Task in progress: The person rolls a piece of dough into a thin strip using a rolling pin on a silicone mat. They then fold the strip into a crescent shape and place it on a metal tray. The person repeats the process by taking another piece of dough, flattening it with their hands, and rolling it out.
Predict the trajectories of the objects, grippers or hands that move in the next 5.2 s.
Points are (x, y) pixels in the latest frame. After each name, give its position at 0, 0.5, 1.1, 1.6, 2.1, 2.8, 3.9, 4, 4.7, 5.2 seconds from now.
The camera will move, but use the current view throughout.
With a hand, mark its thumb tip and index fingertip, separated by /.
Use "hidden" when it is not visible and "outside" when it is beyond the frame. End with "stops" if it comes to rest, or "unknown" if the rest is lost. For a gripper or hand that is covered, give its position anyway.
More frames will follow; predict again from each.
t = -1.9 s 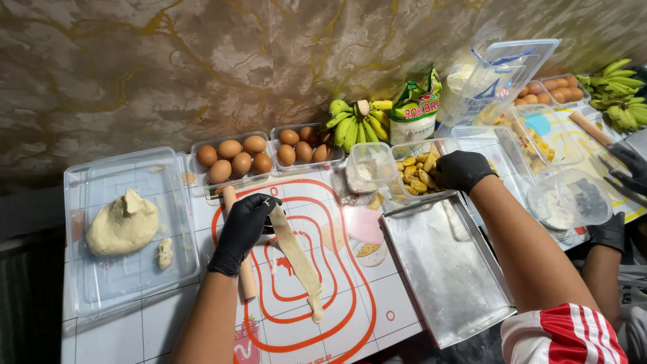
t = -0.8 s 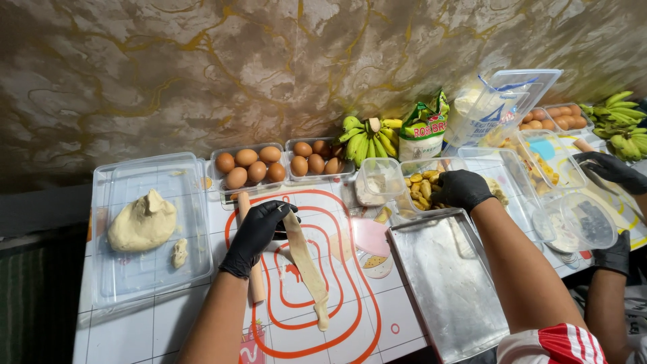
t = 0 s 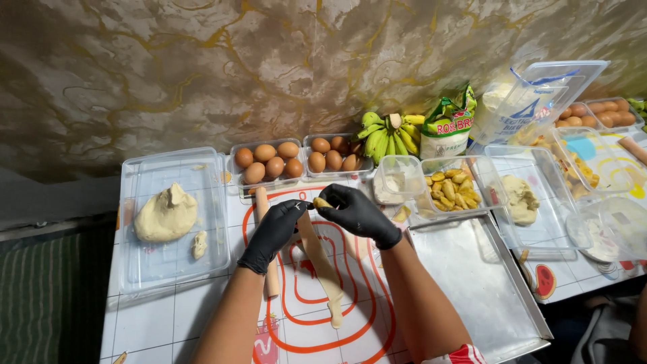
thin pale dough strip: (321, 266) (328, 280) (324, 268) stops
yellow banana piece: (321, 203) (304, 222) (287, 232) (289, 233) (288, 236) (296, 215) (303, 216) stops
left hand: (300, 204)/(308, 206) (306, 196)/(310, 207) (302, 204)/(304, 217) (305, 207)/(310, 215) (313, 216)/(314, 211) (305, 224)/(306, 201) (307, 229)/(316, 196) (307, 229)/(317, 195) (309, 227)/(318, 197) (308, 224)/(313, 196)
right hand: (319, 211)/(318, 201) (296, 233)/(305, 220) (312, 217)/(311, 192) (302, 220)/(300, 212) (302, 221)/(299, 219) (317, 212)/(312, 209) (317, 216)/(313, 220) (320, 216)/(315, 222) (317, 211)/(312, 224) (317, 215)/(310, 218)

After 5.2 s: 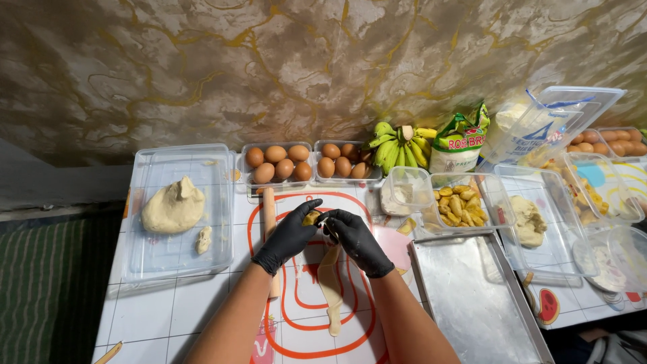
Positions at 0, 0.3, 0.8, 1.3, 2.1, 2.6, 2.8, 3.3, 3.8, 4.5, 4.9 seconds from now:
left hand: (314, 227)/(322, 200) (319, 228)/(324, 202) (325, 232)/(328, 200) (318, 210)/(329, 196) (316, 211)/(323, 199) (304, 204)/(310, 191) (305, 207)/(307, 189) (310, 215)/(312, 191) (318, 217)/(316, 192) (321, 220)/(326, 218) (319, 211)/(323, 217)
right hand: (325, 219)/(317, 222) (324, 216)/(318, 208) (321, 215)/(321, 205) (320, 214)/(330, 206) (319, 213)/(321, 204) (308, 221)/(314, 207) (309, 226)/(316, 202) (304, 229)/(310, 212) (310, 226)/(318, 213) (317, 217)/(321, 206) (317, 226)/(327, 207)

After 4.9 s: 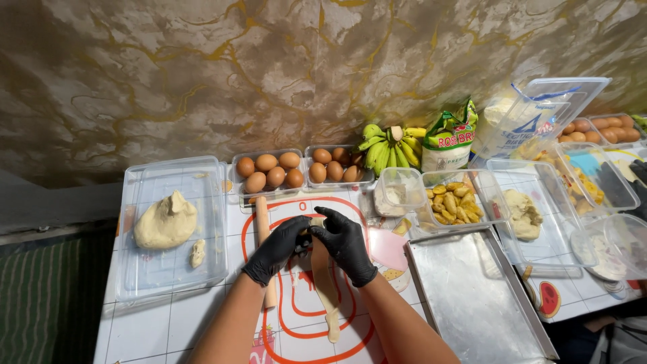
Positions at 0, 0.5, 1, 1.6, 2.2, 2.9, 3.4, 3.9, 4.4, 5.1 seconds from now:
thin pale dough strip: (322, 277) (323, 274) (324, 272) (325, 270) (326, 260) (328, 259) (327, 258) (324, 255) (327, 256) (330, 256)
left hand: (310, 216)/(314, 222) (306, 214)/(312, 221) (310, 219)/(315, 212) (305, 212)/(311, 213) (300, 210)/(300, 221) (302, 218)/(302, 230) (312, 218)/(319, 217) (305, 206)/(309, 218) (302, 207)/(307, 221) (316, 210)/(317, 211)
right hand: (309, 231)/(318, 211) (304, 227)/(314, 213) (309, 221)/(315, 213) (307, 221)/(315, 210) (310, 220)/(315, 214) (316, 220)/(309, 211) (321, 215)/(315, 211) (311, 222)/(316, 208) (318, 215)/(319, 212) (320, 213)/(321, 209)

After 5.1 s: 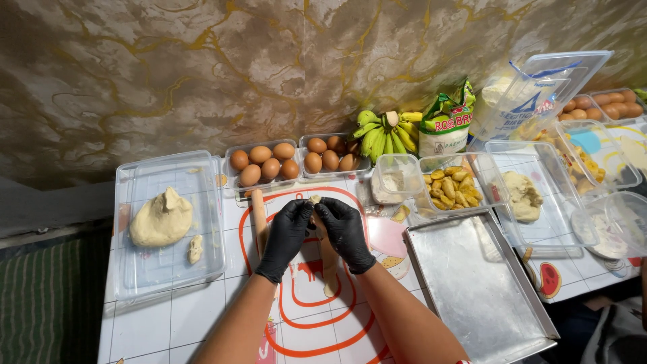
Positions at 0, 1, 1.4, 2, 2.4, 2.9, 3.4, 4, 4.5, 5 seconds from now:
thin pale dough strip: (328, 248) (328, 244) (327, 243) (325, 241) (323, 237) (323, 238) (324, 236) (320, 236) stops

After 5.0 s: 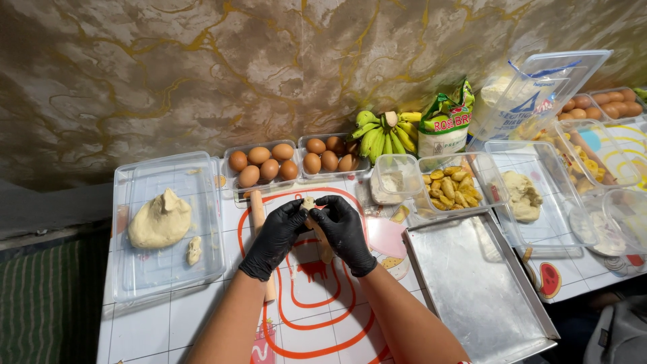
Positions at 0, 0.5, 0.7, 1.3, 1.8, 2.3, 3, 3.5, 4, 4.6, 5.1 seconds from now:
thin pale dough strip: (318, 232) (314, 228) (314, 228) (306, 217) (308, 221) (306, 220) (305, 218) stops
left hand: (311, 206)/(314, 199) (300, 204)/(308, 200) (303, 204)/(309, 199) (302, 202)/(309, 201) (303, 204)/(306, 194) (303, 207)/(310, 204) (305, 209)/(311, 202) (301, 207)/(308, 204) (302, 210)/(308, 203) (301, 210)/(307, 202) (295, 206)/(303, 197)
right hand: (311, 211)/(317, 202) (310, 211)/(312, 198) (309, 212)/(312, 196) (303, 224)/(315, 196) (311, 213)/(316, 203) (310, 214)/(313, 208) (307, 214)/(317, 210) (308, 216)/(315, 210) (309, 215)/(312, 206) (315, 208)/(315, 204) (306, 224)/(316, 203)

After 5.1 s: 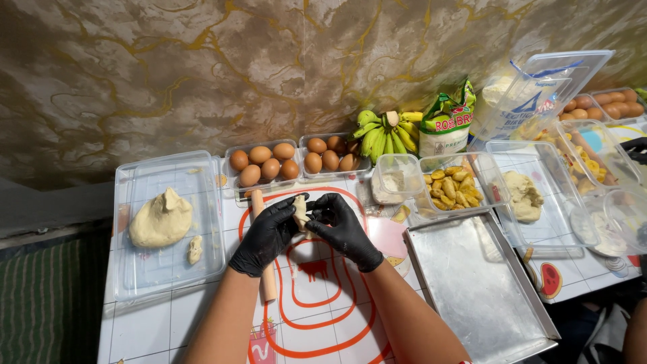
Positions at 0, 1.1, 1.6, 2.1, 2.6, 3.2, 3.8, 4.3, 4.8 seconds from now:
right hand: (306, 223)/(316, 203) (301, 230)/(305, 217) (307, 221)/(307, 208) (302, 221)/(303, 210) (306, 218)/(308, 204) stops

